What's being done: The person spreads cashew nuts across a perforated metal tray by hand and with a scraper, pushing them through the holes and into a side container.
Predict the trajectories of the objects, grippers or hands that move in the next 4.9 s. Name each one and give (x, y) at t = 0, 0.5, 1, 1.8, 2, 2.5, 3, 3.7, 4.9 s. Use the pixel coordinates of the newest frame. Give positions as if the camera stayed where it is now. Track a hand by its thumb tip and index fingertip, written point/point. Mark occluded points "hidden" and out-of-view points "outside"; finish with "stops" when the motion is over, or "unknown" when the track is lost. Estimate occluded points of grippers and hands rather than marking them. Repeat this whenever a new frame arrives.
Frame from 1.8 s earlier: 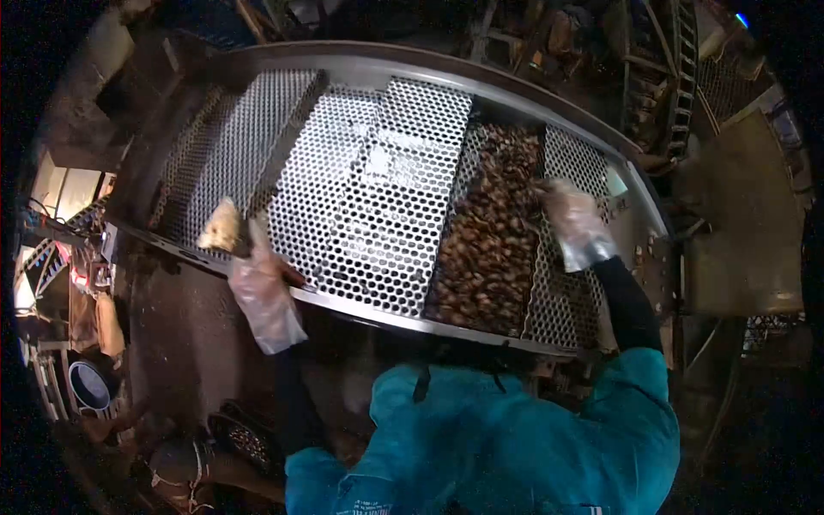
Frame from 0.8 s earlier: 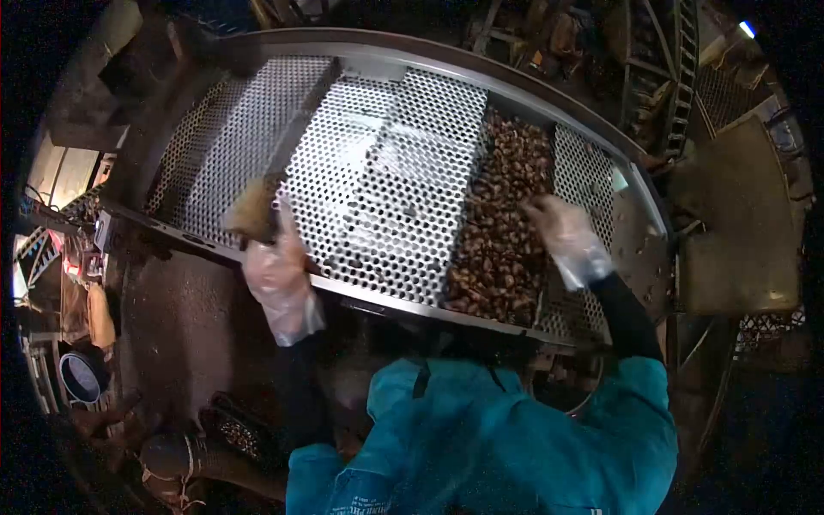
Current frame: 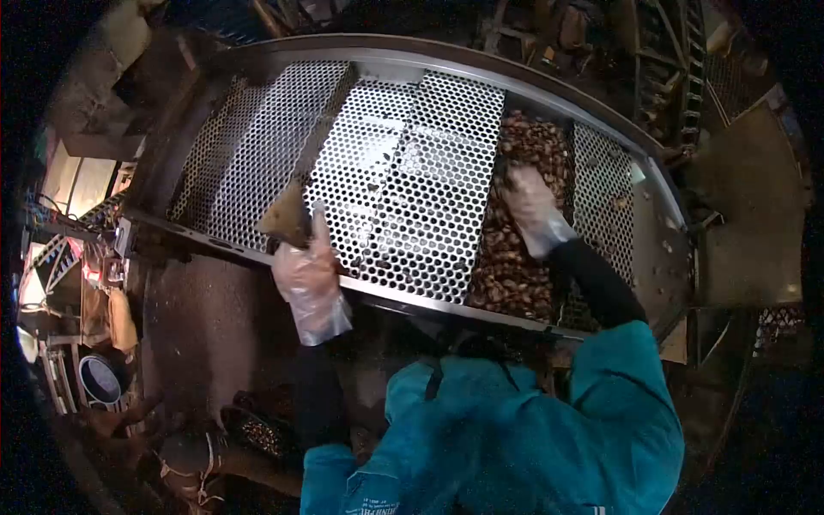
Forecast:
triangular metal scraper with wooden handle: (287, 218) (303, 232) (271, 221) (272, 220) (251, 217) (243, 224) (265, 220) (280, 231) (259, 205)
pile of brown cashew nuts: (518, 225) (533, 228) (517, 221) (522, 210) (512, 211) (508, 216) (520, 213) (534, 207) (534, 207)
left hand: (309, 217)/(297, 226) (328, 226)/(313, 220) (308, 223)/(289, 212) (301, 220)/(274, 204) (298, 220)/(282, 226) (292, 227)/(275, 203) (315, 227)/(301, 215) (292, 229)/(287, 210) (287, 207)/(277, 198)
right hand: (511, 201)/(505, 180) (608, 251)/(612, 232) (496, 211)/(494, 198) (490, 264)/(489, 227) (504, 252)/(487, 232) (579, 248)/(596, 216) (504, 243)/(502, 228) (624, 205)/(626, 193) (636, 216)/(632, 214)

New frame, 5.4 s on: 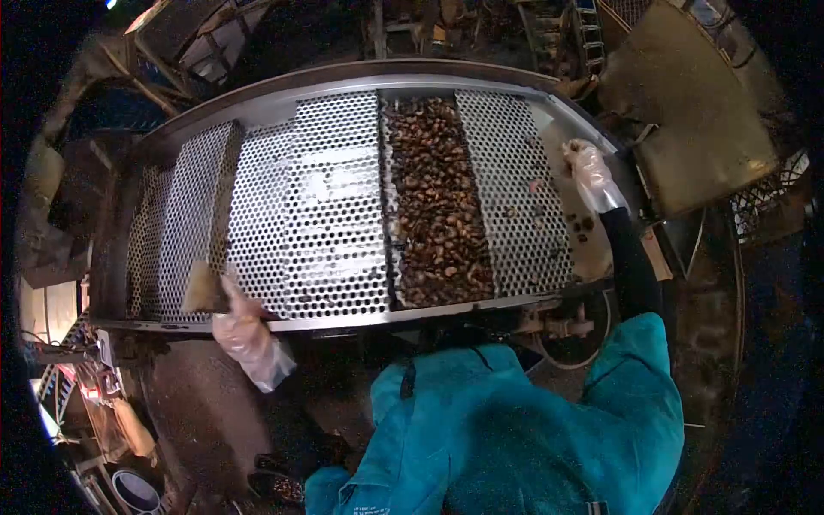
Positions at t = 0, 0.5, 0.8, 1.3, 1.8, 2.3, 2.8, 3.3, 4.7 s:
triangular metal scraper with wooden handle: (203, 292) (200, 289) (195, 291) (164, 277) (171, 265) (160, 256) (155, 258) (166, 282) (240, 307)
left hand: (225, 277)/(210, 301) (207, 285)/(213, 275) (202, 302)/(208, 280) (193, 272)/(167, 257) (192, 264)/(166, 249) (193, 251)/(170, 234) (191, 258)/(172, 241) (197, 271)/(178, 261) (265, 289)/(284, 312)
right hand: (565, 150)/(564, 152) (540, 161)/(535, 145) (612, 177)/(608, 170) (625, 334)/(620, 340) (600, 346)/(596, 347) (536, 350)/(532, 357) (532, 368)/(535, 366) (621, 206)/(626, 195) (479, 204)/(463, 192)

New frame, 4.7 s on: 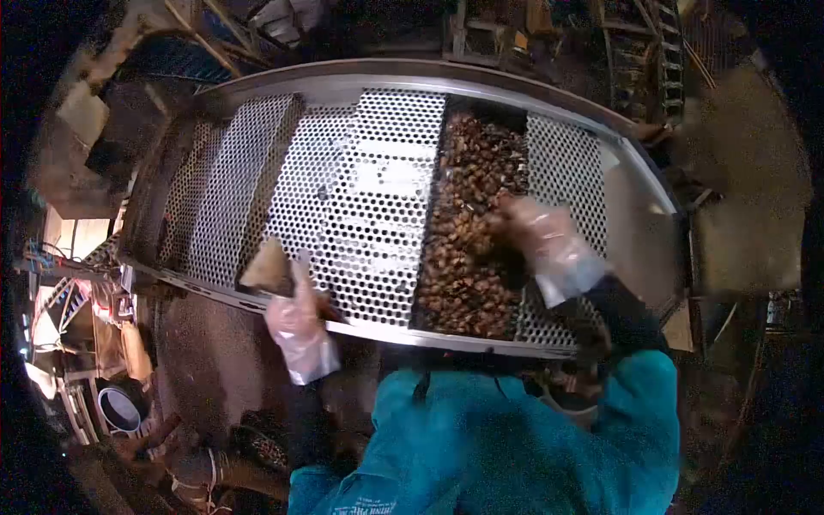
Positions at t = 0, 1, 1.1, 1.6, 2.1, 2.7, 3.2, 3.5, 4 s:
triangular metal scraper with wooden handle: (269, 270) (276, 262) (322, 271) (327, 281) (205, 274) (272, 285) (244, 284) (234, 276) (236, 273)
pile of brown cashew nuts: (472, 229) (471, 225) (492, 230) (498, 231) (471, 195) stops
left hand: (297, 260)/(310, 285) (315, 259)/(326, 297) (329, 261)/(332, 294) (330, 264)/(318, 266) (227, 262)/(240, 260) (270, 262)/(269, 268) (254, 266)/(238, 256) (246, 265)/(248, 266) (246, 262)/(237, 256)
right hand: (524, 228)/(511, 213) (486, 262)/(490, 237) (546, 246)/(551, 234) (469, 210)/(466, 186) (584, 205)/(576, 191) (359, 220)/(366, 215) (361, 253)/(358, 241) (357, 242)/(357, 226) (319, 245)/(317, 227)

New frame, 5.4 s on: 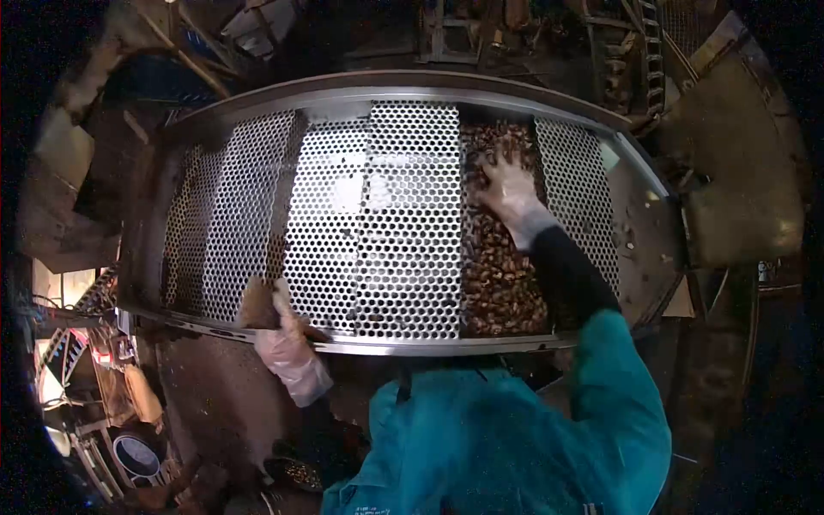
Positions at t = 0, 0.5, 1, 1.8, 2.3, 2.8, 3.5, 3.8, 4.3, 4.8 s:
triangular metal scraper with wooden handle: (259, 308) (270, 308) (289, 318) (281, 319) (278, 310) (263, 309) (262, 306) (237, 304) (282, 308) (281, 308)
pile of brown cashew nuts: (502, 234) (501, 229) (515, 236) (515, 231) (517, 230) (515, 228) (513, 233) (493, 226) (513, 232) (507, 216)
left hand: (275, 299)/(274, 302) (278, 293)/(265, 290) (301, 304)/(289, 302) (291, 308)/(275, 303) (291, 297)/(284, 309) (295, 301)/(284, 302) (298, 303)/(290, 287) (284, 299)/(265, 289) (314, 298)/(296, 284) (296, 309)/(296, 290)
right hand: (477, 191)/(484, 161) (524, 203)/(519, 193) (490, 149)/(495, 136) (495, 244)/(490, 206) (547, 203)/(552, 191) (504, 268)/(493, 242) (577, 247)/(583, 217) (488, 293)/(483, 246) (529, 274)/(530, 270) (463, 304)/(447, 282)

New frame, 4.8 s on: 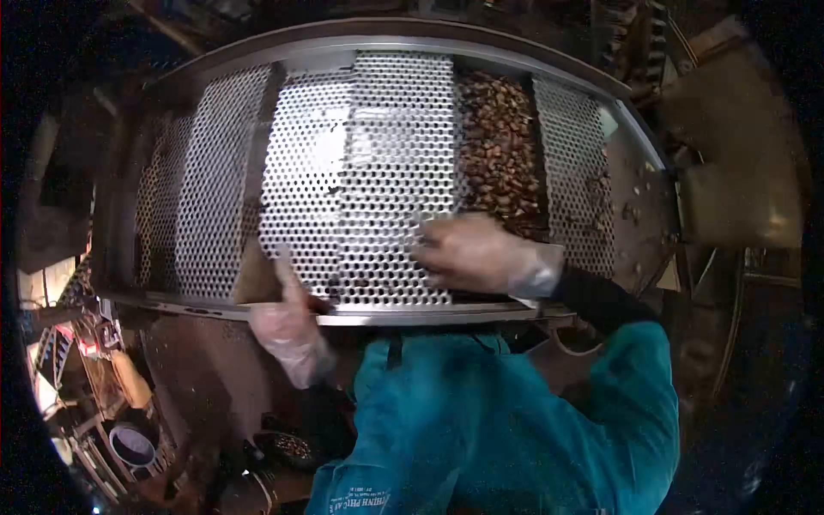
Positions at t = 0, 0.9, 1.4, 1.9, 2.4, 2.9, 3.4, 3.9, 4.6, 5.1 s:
triangular metal scraper with wooden handle: (256, 278) (261, 277) (250, 277) (270, 282) (263, 283) (313, 292) (290, 284) (282, 287) (249, 277) (282, 274)
pile of brown cashew nuts: (498, 174) (504, 184) (494, 190) (500, 191) (495, 190) (508, 208) (500, 190) (495, 193) (480, 190) (511, 193)
left hand: (273, 278)/(271, 258) (301, 261)/(302, 264) (303, 263)/(287, 256) (302, 259)/(300, 268) (290, 268)/(277, 262) (318, 269)/(306, 269) (289, 278)/(286, 254) (302, 270)/(281, 256) (284, 263)/(266, 260) (302, 266)/(286, 261)
right hand: (450, 267)/(434, 244) (543, 195)/(534, 184) (501, 154)/(504, 139) (532, 193)/(530, 177) (509, 143)/(510, 129) (507, 174)/(513, 169) (514, 212)/(513, 172) (486, 159)/(493, 166) (462, 152)/(459, 141) (586, 171)/(595, 157)

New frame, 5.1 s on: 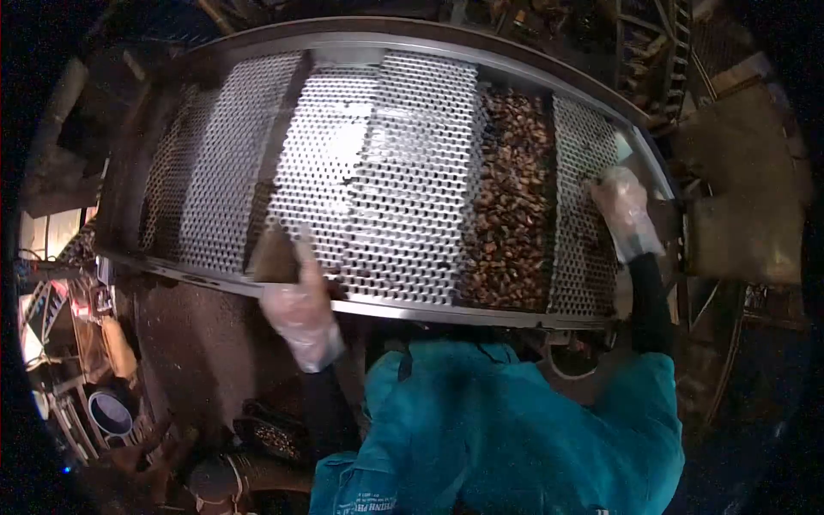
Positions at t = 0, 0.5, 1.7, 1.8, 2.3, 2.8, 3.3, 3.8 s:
triangular metal scraper with wooden handle: (274, 257) (264, 248) (237, 238) (274, 235) (245, 248) (225, 235) (244, 241) (246, 250)
pile of brown cashew nuts: (511, 203) (497, 187) (488, 184) (502, 191) (486, 192) (472, 192) (488, 198) (491, 199)
left hand: (295, 253)/(280, 245) (284, 243)/(261, 249) (292, 235)/(269, 245) (299, 229)/(273, 237) (287, 244)/(274, 239) (269, 240)/(247, 221) (289, 235)/(297, 255) (298, 247)/(287, 249)
right hand: (588, 186)/(597, 174) (488, 240)/(479, 230) (468, 216)/(458, 216) (494, 221)/(490, 221) (508, 205)/(512, 192) (513, 222)/(509, 226) (489, 157)/(488, 150) (534, 193)/(539, 191)

